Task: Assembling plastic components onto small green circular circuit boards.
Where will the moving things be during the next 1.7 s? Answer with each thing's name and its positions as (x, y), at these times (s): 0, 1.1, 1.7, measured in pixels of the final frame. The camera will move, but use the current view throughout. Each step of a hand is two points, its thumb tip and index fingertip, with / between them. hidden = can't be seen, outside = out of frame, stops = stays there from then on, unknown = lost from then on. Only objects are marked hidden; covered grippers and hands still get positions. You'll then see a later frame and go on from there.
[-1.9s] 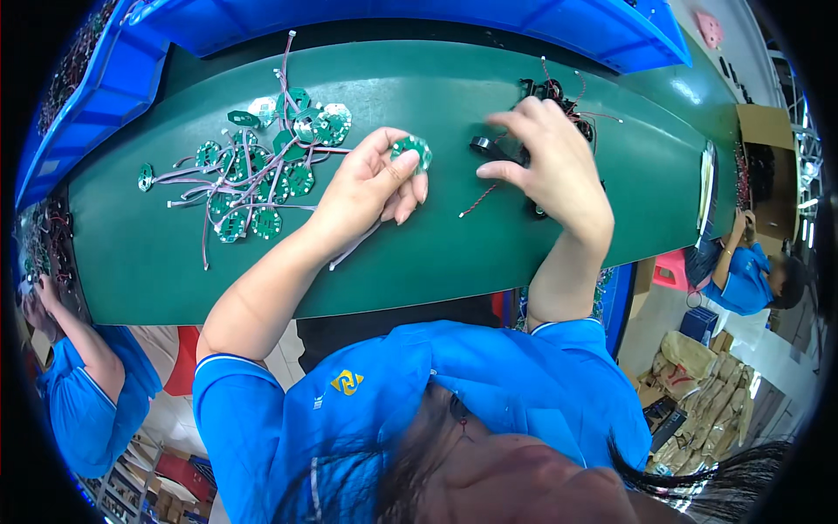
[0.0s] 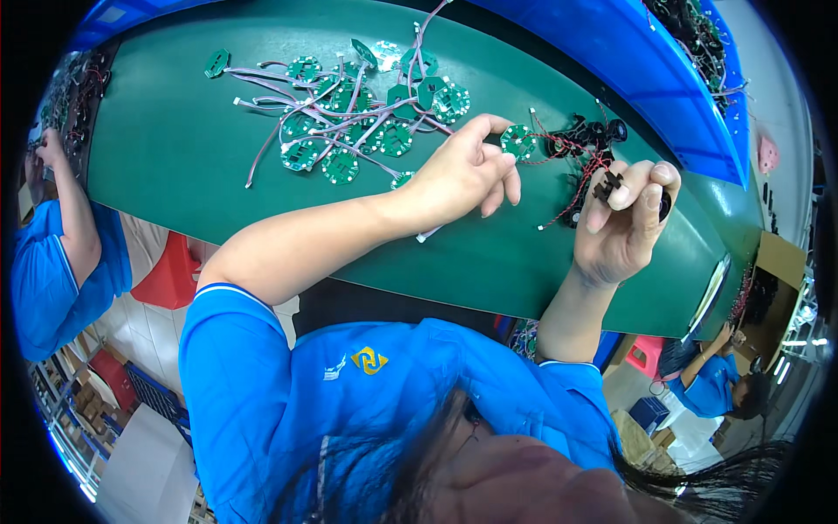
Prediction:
black round plastic component with red-black wire: (639, 196) (595, 182) (577, 183)
right hand: (657, 194)/(661, 168) (570, 158)/(578, 137) (539, 151)/(558, 134)

